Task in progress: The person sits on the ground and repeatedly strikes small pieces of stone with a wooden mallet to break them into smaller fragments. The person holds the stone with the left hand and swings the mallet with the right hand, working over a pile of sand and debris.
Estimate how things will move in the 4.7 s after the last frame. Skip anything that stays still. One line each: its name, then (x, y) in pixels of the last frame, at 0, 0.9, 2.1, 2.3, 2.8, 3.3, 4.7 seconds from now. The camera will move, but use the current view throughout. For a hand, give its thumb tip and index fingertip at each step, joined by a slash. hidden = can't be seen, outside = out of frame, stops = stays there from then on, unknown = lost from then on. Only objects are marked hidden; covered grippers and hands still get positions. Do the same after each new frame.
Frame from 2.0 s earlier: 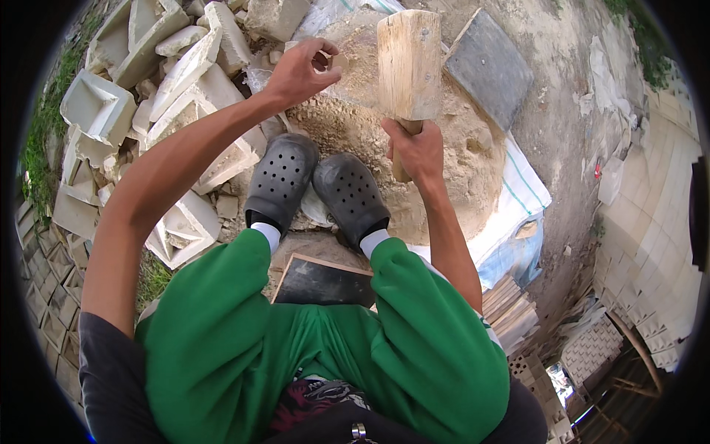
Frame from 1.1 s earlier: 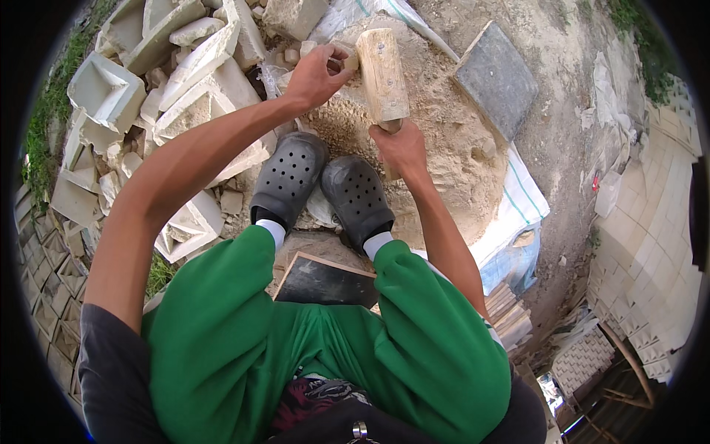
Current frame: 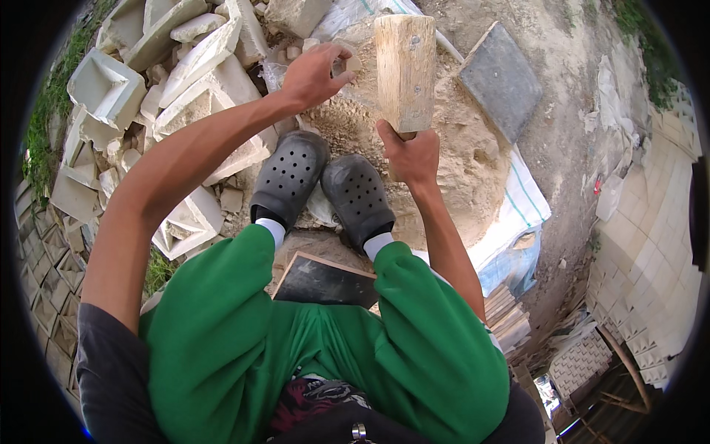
wooden mallet: (405, 78) (422, 91) (401, 99) (420, 68) (403, 73) (392, 91) (388, 90)
small beige stone piece: (353, 64) (366, 76) (343, 66) (362, 69) (351, 46) (344, 46) (345, 49)
left hand: (355, 75)/(345, 56) (362, 87)/(358, 71) (344, 77)/(337, 58) (363, 79)/(355, 60) (352, 55)/(344, 39) (347, 54)/(335, 38) (345, 59)/(336, 43)
right hand: (379, 125)/(389, 124) (396, 131)/(401, 141) (383, 144)/(395, 138) (392, 118)/(402, 117) (387, 123)/(395, 126) (376, 139)/(387, 134) (386, 134)/(399, 130)

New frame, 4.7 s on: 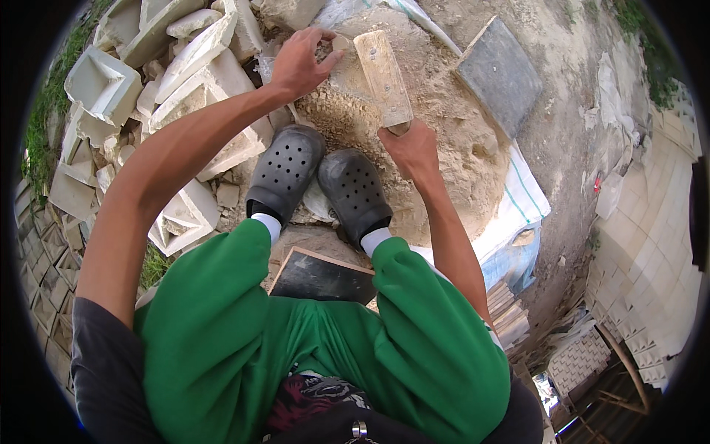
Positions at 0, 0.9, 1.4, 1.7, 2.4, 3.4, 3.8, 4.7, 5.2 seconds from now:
wooden mallet: (384, 83) (432, 56) (394, 76) (402, 92) (432, 92) (392, 93) (422, 93) (426, 88) (423, 82)
small beige stone piece: (339, 43) (370, 45) (357, 39) (342, 63) (349, 78) (337, 47) (365, 58) (349, 50) (366, 65)
left hand: (340, 53)/(331, 37) (364, 47)/(373, 32) (355, 50)/(353, 32) (340, 72)/(338, 53) (349, 86)/(345, 68) (339, 58)/(335, 39) (363, 67)/(363, 50) (349, 60)/(346, 42) (364, 74)/(362, 57)
right hand: (381, 128)/(395, 124) (411, 104)/(418, 111) (382, 122)/(391, 126) (381, 132)/(392, 132) (393, 134)/(399, 137) (380, 137)/(392, 135) (397, 134)/(407, 142) (390, 124)/(397, 125) (398, 125)/(407, 137)

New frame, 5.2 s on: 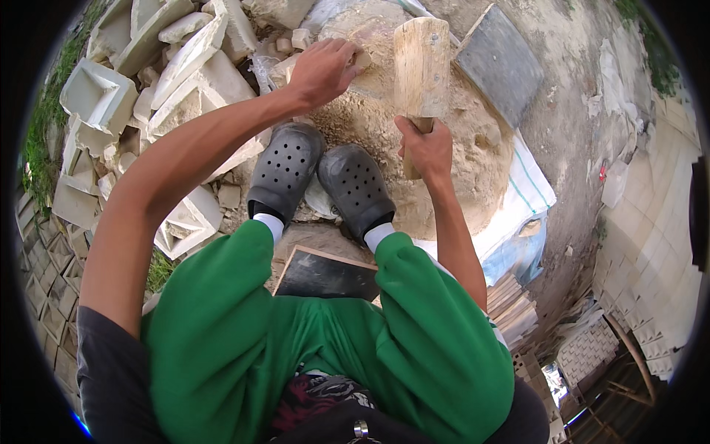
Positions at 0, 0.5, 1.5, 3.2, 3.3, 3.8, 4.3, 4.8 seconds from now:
wooden mallet: (422, 73) (403, 77) (454, 84) (439, 89) (438, 89) (437, 83) (447, 85) (447, 85)
small beige stone piece: (362, 59) (349, 39) (365, 17) (338, 44) (330, 40) (373, 64) (384, 64) (402, 94)
left hand: (361, 68)/(358, 50) (348, 49)/(343, 31) (371, 29)/(359, 12) (354, 69)/(346, 54) (340, 58)/(330, 44) (374, 73)/(368, 57) (385, 73)/(379, 59) (400, 104)/(393, 92)
right hand: (398, 119)/(407, 130) (390, 120)/(398, 125) (422, 119)/(425, 129) (408, 129)/(413, 140) (407, 128)/(412, 139) (406, 122)/(413, 134) (414, 120)/(416, 132) (413, 119)/(415, 132)

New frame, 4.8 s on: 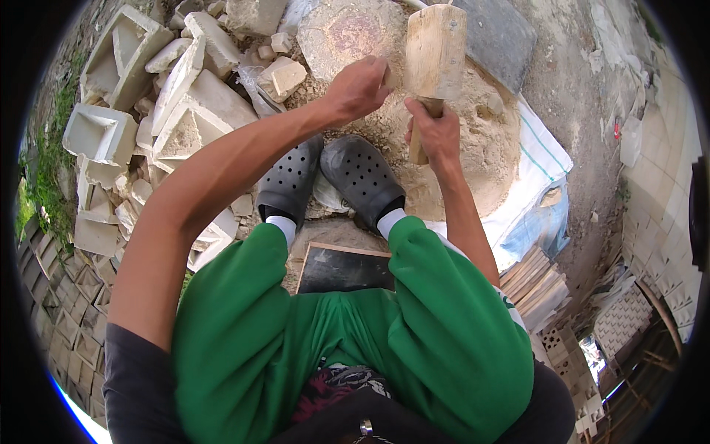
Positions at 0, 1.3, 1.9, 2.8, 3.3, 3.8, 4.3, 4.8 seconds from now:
wooden mallet: (435, 60) (420, 70) (389, 58) (408, 28) (402, 47) (409, 44) (376, 39) (376, 53)
small beige stone piece: (392, 78) (349, 50) (346, 38) (347, 40) (356, 37) (338, 53) (337, 33) (341, 50)
left hand: (392, 88)/(383, 76) (346, 59)/(340, 43) (341, 38)/(335, 33) (343, 40)/(337, 37) (349, 43)/(347, 31) (343, 61)/(338, 44) (347, 57)/(341, 37) (343, 63)/(336, 43)
right hand: (406, 100)/(412, 113) (398, 114)/(405, 125) (370, 106)/(379, 104) (381, 83)/(386, 84) (381, 95)/(388, 100) (380, 89)/(387, 95) (362, 91)/(367, 96) (366, 101)/(375, 106)

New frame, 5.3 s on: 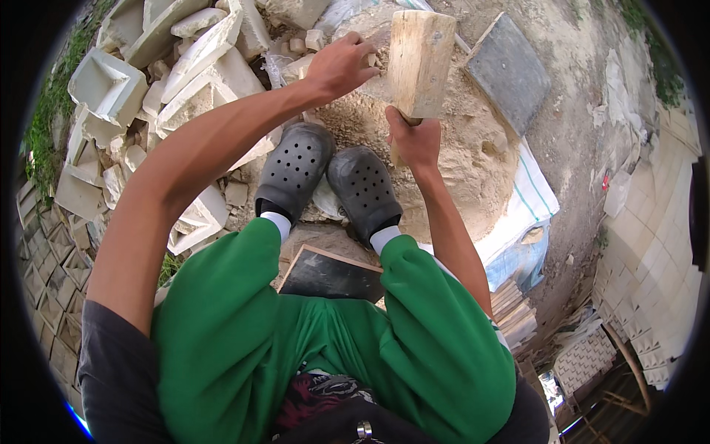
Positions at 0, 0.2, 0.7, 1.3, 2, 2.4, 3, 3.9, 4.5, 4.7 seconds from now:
wooden mallet: (419, 69) (412, 59) (407, 72) (413, 68) (413, 71) (412, 75) (420, 75) (400, 79) (382, 77) (404, 78)
small beige stone piece: (375, 60) (372, 60) (375, 58) (364, 59) (373, 61) (374, 58) (350, 54) (337, 58) stops
left hand: (377, 70)/(374, 50) (370, 73)/(370, 53) (377, 69)/(379, 51) (372, 68)/(374, 44) (374, 72)/(374, 52) (375, 69)/(375, 53) (354, 63)/(349, 45) (340, 68)/(335, 48) stops
right hand: (385, 111)/(392, 112) (392, 107)/(401, 109) (384, 118)/(393, 121) (387, 118)/(393, 125) (392, 125)/(398, 131) (390, 128)/(395, 134) (387, 126)/(393, 131) (374, 131)/(385, 134) (375, 136)/(388, 140) (382, 133)/(392, 137)

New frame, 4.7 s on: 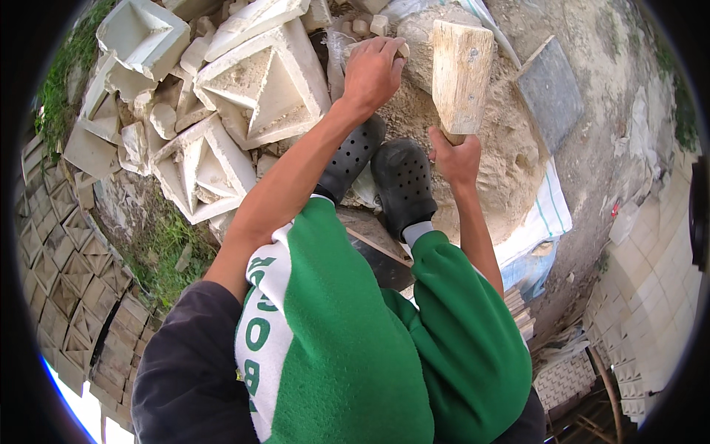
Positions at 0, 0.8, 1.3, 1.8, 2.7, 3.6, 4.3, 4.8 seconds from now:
wooden mallet: (460, 81) (470, 94) (451, 89) (487, 92) (467, 74) (466, 77) (461, 76) (470, 74)
small beige stone piece: (403, 49) (411, 53) (413, 54) (413, 53) (412, 45) (425, 54) (420, 44) (418, 44)
left hand: (402, 61)/(401, 40) (407, 65)/(411, 45) (407, 65)/(413, 46) (407, 63)/(413, 45) (410, 57)/(412, 36) (422, 64)/(423, 45) (418, 56)/(421, 38) (415, 57)/(421, 38)
right hand: (432, 130)/(438, 134) (437, 138)/(441, 140) (435, 140)/(442, 145) (454, 137)/(457, 140) (444, 121)/(447, 127) stops

